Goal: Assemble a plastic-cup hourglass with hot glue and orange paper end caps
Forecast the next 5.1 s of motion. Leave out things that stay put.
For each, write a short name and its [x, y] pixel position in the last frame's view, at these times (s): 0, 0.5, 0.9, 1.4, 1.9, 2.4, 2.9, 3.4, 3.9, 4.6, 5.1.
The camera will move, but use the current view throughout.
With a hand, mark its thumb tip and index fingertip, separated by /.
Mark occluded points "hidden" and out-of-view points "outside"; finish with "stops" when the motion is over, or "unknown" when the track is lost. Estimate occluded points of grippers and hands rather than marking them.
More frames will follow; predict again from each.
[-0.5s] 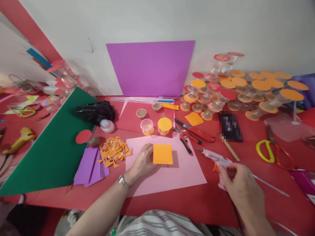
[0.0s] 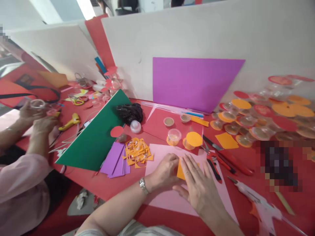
left hand: [185, 180]/[182, 171] [183, 181]/[181, 173] [186, 173]/[180, 171] [183, 177]/[180, 169] [184, 175]/[180, 173] [185, 178]/[181, 169] [182, 177]/[180, 171] [182, 177]/[180, 172] [185, 178]/[182, 171] [183, 180]/[179, 170] [184, 181]/[180, 171]
right hand: [175, 181]/[180, 159] [173, 182]/[178, 160] [175, 184]/[186, 161] [173, 182]/[180, 161] [175, 185]/[181, 163] [174, 186]/[180, 164] [173, 182]/[182, 161] stops

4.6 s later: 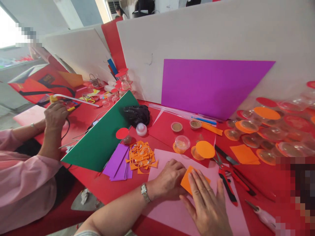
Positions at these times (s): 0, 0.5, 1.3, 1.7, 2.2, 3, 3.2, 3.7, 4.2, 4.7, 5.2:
left hand: [189, 194]/[185, 182] [190, 195]/[187, 183] [190, 199]/[186, 181] [192, 195]/[188, 180] [192, 191]/[186, 180] [188, 195]/[186, 181] [188, 195]/[184, 184] [191, 193]/[184, 184] [190, 190]/[185, 184] [190, 188]/[186, 183] [187, 188]/[186, 182]
right hand: [182, 193]/[191, 173] [183, 194]/[192, 174] [183, 194]/[191, 174] [186, 193]/[199, 173] [188, 190]/[195, 170] [177, 194]/[184, 172] [178, 194]/[186, 172] [183, 193]/[192, 171] [180, 197]/[184, 174] [181, 199]/[186, 174] [180, 198]/[183, 176]

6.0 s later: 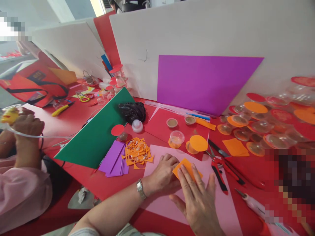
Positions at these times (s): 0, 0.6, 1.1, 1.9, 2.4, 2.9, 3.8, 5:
left hand: [184, 181]/[181, 175] [174, 177]/[171, 161] [168, 166]/[171, 163] [184, 178]/[180, 175] [184, 179]/[179, 176] [183, 180]/[179, 178] [180, 180]/[178, 176] [183, 182]/[180, 175]
right hand: [174, 189]/[177, 171] [171, 193]/[178, 171] [171, 192]/[178, 168] [173, 190]/[180, 168] [177, 184]/[186, 164] [177, 189]/[184, 167] [175, 192]/[180, 172] [176, 188]/[186, 166]

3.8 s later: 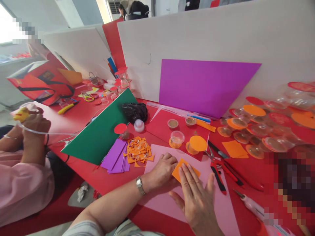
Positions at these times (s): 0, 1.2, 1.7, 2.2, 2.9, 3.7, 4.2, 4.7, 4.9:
left hand: [180, 179]/[177, 175] [182, 181]/[179, 174] [185, 182]/[179, 177] [185, 183]/[182, 175] [184, 184]/[181, 174] [184, 184]/[181, 174] [184, 185]/[184, 174] [186, 185]/[183, 174] [186, 185]/[184, 172]
right hand: [174, 188]/[179, 169] [175, 185]/[186, 164] [175, 186]/[185, 164] [174, 186]/[184, 164] [177, 187]/[183, 168] [175, 188]/[182, 170] stops

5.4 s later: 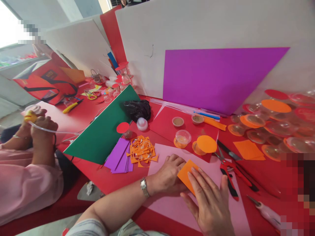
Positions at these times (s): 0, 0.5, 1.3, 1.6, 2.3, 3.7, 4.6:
right hand: [184, 189]/[187, 174] [183, 190]/[187, 172] [188, 193]/[197, 174] [184, 190]/[186, 170] [190, 191]/[204, 172] [192, 191]/[190, 178] [192, 190]/[189, 179]

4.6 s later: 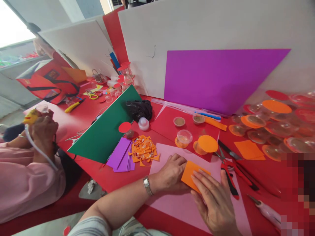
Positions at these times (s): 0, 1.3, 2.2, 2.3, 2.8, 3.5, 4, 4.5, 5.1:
plastic-cup hourglass with square orange paper cap: [195, 176] [193, 177] [192, 176] [194, 175] [191, 175] [189, 173] [190, 174] [194, 177] [193, 175]
left hand: [194, 189]/[191, 173] [195, 186]/[191, 177] [192, 184]/[189, 176] [194, 184]/[190, 177] [192, 184]/[188, 177] [190, 181]/[188, 178] stops
right hand: [193, 188]/[191, 177] [188, 186]/[191, 169] [185, 190]/[189, 172] [192, 192]/[198, 171] [181, 187]/[187, 166] [181, 186]/[187, 165] [209, 199]/[216, 178] [200, 191]/[208, 171] [187, 192]/[191, 166]

